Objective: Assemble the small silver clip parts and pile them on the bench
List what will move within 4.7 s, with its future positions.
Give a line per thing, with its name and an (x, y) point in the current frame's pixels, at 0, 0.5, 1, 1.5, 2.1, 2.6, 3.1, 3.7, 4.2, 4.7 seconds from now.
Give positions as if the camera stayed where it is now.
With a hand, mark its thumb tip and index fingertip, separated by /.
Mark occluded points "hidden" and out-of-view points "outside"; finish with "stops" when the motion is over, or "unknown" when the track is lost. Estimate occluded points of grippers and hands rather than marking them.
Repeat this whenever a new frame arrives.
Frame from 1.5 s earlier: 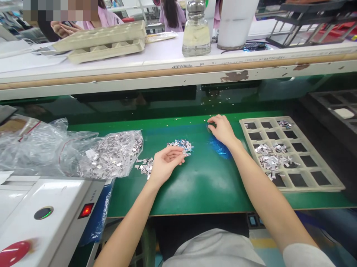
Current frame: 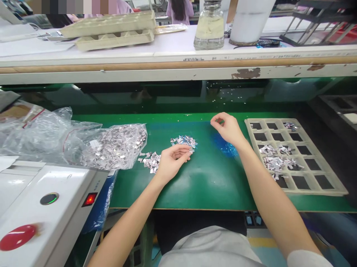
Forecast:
left hand: (193, 153)/(191, 149) (191, 153)/(185, 145) (191, 154)/(187, 147) (191, 154)/(187, 146) (168, 171)/(172, 168) (167, 168)/(171, 167) (168, 170)/(172, 170) (172, 171)/(173, 172) (172, 173)/(172, 172) (173, 174)/(172, 173)
right hand: (212, 123)/(211, 124) (193, 145)/(191, 147) (193, 148)/(190, 150) (191, 150)/(187, 148) (187, 148)/(186, 144) (215, 121)/(209, 120) (215, 121)/(211, 119) (206, 128)/(203, 128) (176, 166)/(173, 169) (175, 167)/(171, 171)

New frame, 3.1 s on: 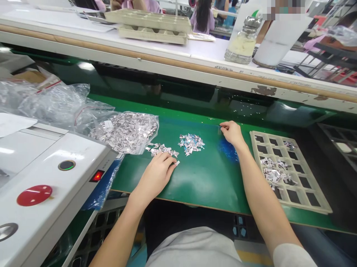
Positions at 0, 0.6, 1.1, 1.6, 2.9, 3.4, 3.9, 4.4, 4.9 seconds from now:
left hand: (175, 163)/(178, 165) (179, 165)/(179, 167) (179, 167)/(179, 166) (179, 168)/(179, 167) (174, 155)/(179, 155) (182, 159)/(182, 158) (180, 161)/(177, 162) (179, 164)/(175, 164) (181, 166)/(178, 166)
right hand: (223, 128)/(219, 126) (216, 132)/(213, 131) (185, 160)/(182, 163) (184, 162)/(179, 164) (219, 128)/(217, 126) unknown

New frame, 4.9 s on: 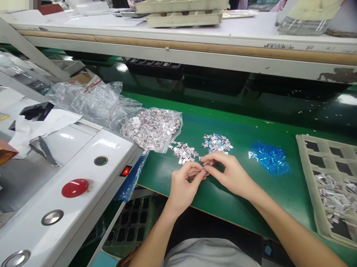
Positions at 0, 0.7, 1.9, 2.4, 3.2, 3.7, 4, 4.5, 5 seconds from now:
small silver clip: (204, 168) (221, 143) hidden hidden hidden hidden hidden hidden hidden
small silver clip: hidden hidden (202, 170) (202, 169) (203, 170) (218, 148) hidden hidden hidden
small silver clip: hidden hidden hidden hidden hidden hidden (201, 161) (206, 171) (205, 171)
left hand: (206, 171)/(203, 170) (192, 154)/(195, 154) (203, 173)/(200, 171) (204, 172)/(201, 169) (204, 174)/(202, 171) (194, 155)/(196, 154) (199, 164)/(198, 166) (207, 175)/(205, 174) (207, 175)/(203, 174)
right hand: (206, 166)/(202, 163) (225, 141)/(222, 142) (243, 134)/(240, 135) (208, 166)/(204, 168) (207, 170)/(202, 168) (220, 148)/(218, 146) (249, 129)/(243, 125) (248, 130)/(244, 127) (251, 129)/(249, 130)

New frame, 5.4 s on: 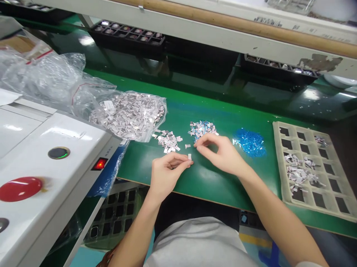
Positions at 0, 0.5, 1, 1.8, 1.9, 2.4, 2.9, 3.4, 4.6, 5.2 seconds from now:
left hand: (192, 161)/(188, 161) (192, 161)/(189, 160) (189, 158)/(190, 155) (190, 156)/(191, 153) (191, 158)/(192, 156) (192, 161)/(191, 159) (192, 162)/(185, 159) (191, 162)/(185, 159) (176, 141)/(180, 143) (185, 148)/(185, 148)
right hand: (200, 146)/(199, 148) (193, 155)/(192, 159) (197, 151)/(196, 150) (234, 116)/(229, 113) (233, 116)/(229, 113) (232, 116)/(229, 117) (195, 155)/(191, 160) (195, 155)/(191, 160) (229, 117)/(225, 117) (229, 115)/(224, 114)

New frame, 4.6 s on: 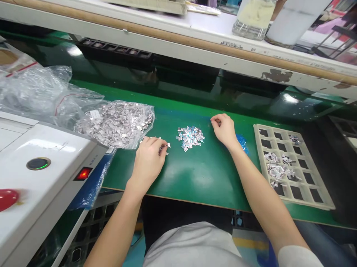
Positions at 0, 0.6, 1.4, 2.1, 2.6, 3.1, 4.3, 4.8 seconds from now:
small silver clip: hidden (172, 151) (179, 162) (177, 162) (180, 162) (194, 135) hidden hidden
small silver clip: hidden hidden hidden hidden hidden hidden (184, 167) (174, 162)
left hand: (164, 146)/(167, 148) (171, 152)/(172, 152) (182, 166)/(178, 166) (180, 165)/(177, 165) (181, 166)/(180, 165) (168, 143)/(170, 145) (183, 169)/(181, 170) (179, 165)/(172, 169)
right hand: (214, 121)/(210, 121) (212, 120)/(208, 119) (213, 121)/(212, 122) (180, 158)/(177, 161) (185, 158)/(176, 155) (198, 135)/(195, 134) (215, 121)/(213, 119) (202, 130)/(201, 132)

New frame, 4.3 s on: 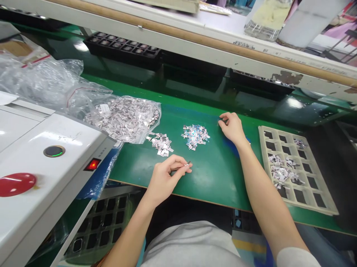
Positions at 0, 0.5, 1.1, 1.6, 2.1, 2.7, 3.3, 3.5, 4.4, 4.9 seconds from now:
small silver clip: (190, 164) (180, 159) (182, 159) (184, 162) (194, 139) hidden hidden hidden hidden hidden
small silver clip: hidden hidden hidden hidden hidden (172, 149) (185, 158) (183, 156) (182, 159) (190, 146)
left hand: (189, 166)/(187, 167) (185, 162)/(178, 165) (185, 163)/(180, 166) (186, 165)/(183, 165) (165, 149)/(167, 144) (169, 148)/(173, 146) (184, 158)/(186, 156) (185, 158)/(182, 156) (185, 162)/(182, 162) (171, 150)/(173, 146)
right hand: (221, 121)/(218, 119) (208, 129)/(208, 130) (186, 156)/(184, 160) (186, 159)/(180, 155) (196, 141)/(195, 139) (223, 120)/(220, 115) (221, 120)/(218, 120) (221, 118)/(218, 120) (184, 156)/(180, 156) (194, 148)/(189, 143)

